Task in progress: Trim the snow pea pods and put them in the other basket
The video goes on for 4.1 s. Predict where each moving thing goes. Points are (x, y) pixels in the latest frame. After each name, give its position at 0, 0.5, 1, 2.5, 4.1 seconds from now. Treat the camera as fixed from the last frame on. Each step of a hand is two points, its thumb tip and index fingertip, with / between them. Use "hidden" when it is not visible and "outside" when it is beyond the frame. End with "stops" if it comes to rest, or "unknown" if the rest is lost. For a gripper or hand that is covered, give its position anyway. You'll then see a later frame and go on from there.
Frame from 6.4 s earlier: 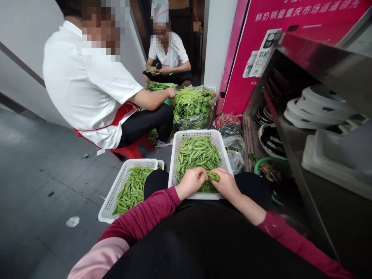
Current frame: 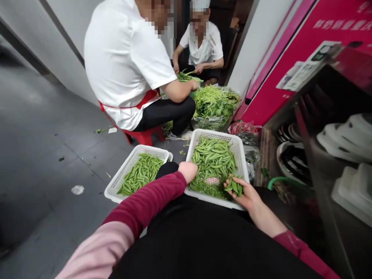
handful of green snow pea pods: (234, 187) (226, 187) (234, 184) (244, 182) (239, 190)
left hand: (194, 168)/(192, 169) (214, 183)/(210, 180) (219, 182)/(224, 180) (222, 187)/(222, 193) (220, 173)/(221, 175)
right hand: (232, 180)/(231, 176) (224, 179)/(223, 176) (232, 174)/(232, 171) (237, 180)/(236, 177) (233, 181)/(232, 180)

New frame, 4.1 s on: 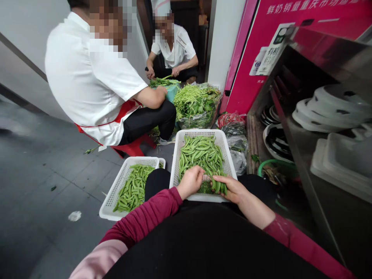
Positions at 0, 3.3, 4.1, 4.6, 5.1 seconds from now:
left hand: (201, 173)/(203, 175) (157, 178)/(159, 178) unknown

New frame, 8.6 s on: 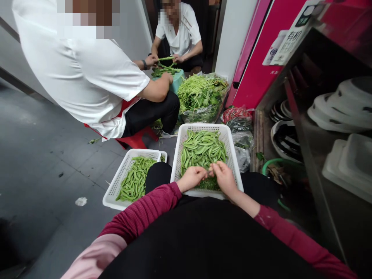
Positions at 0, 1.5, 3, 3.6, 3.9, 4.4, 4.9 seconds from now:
small bunch of green snow pea pods: (210, 172) (225, 165) (210, 163) (218, 173) (212, 177) (220, 187) (217, 172)
left hand: (205, 173)/(206, 180) (201, 187)/(204, 184) (202, 187)/(207, 188) (209, 177)/(207, 180) (201, 174)/(200, 178) (205, 184)/(205, 183) (207, 173)/(206, 181)
right hand: (216, 162)/(214, 166) (217, 165)/(222, 167) (211, 164)/(208, 164) (212, 167)/(215, 171) (210, 175)/(212, 176) (214, 183)/(215, 186) (216, 162)/(215, 166)

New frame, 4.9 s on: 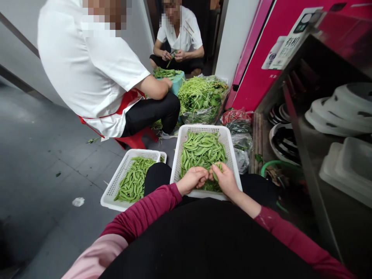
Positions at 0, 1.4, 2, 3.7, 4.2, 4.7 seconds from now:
small bunch of green snow pea pods: (216, 173) (226, 168) (210, 184) hidden hidden (202, 175)
left hand: (206, 174)/(206, 182) (200, 183)/(200, 182) (206, 183)/(202, 186) unknown
right hand: (216, 163)/(214, 167) (219, 168)/(218, 167) (208, 185)/(209, 185) unknown

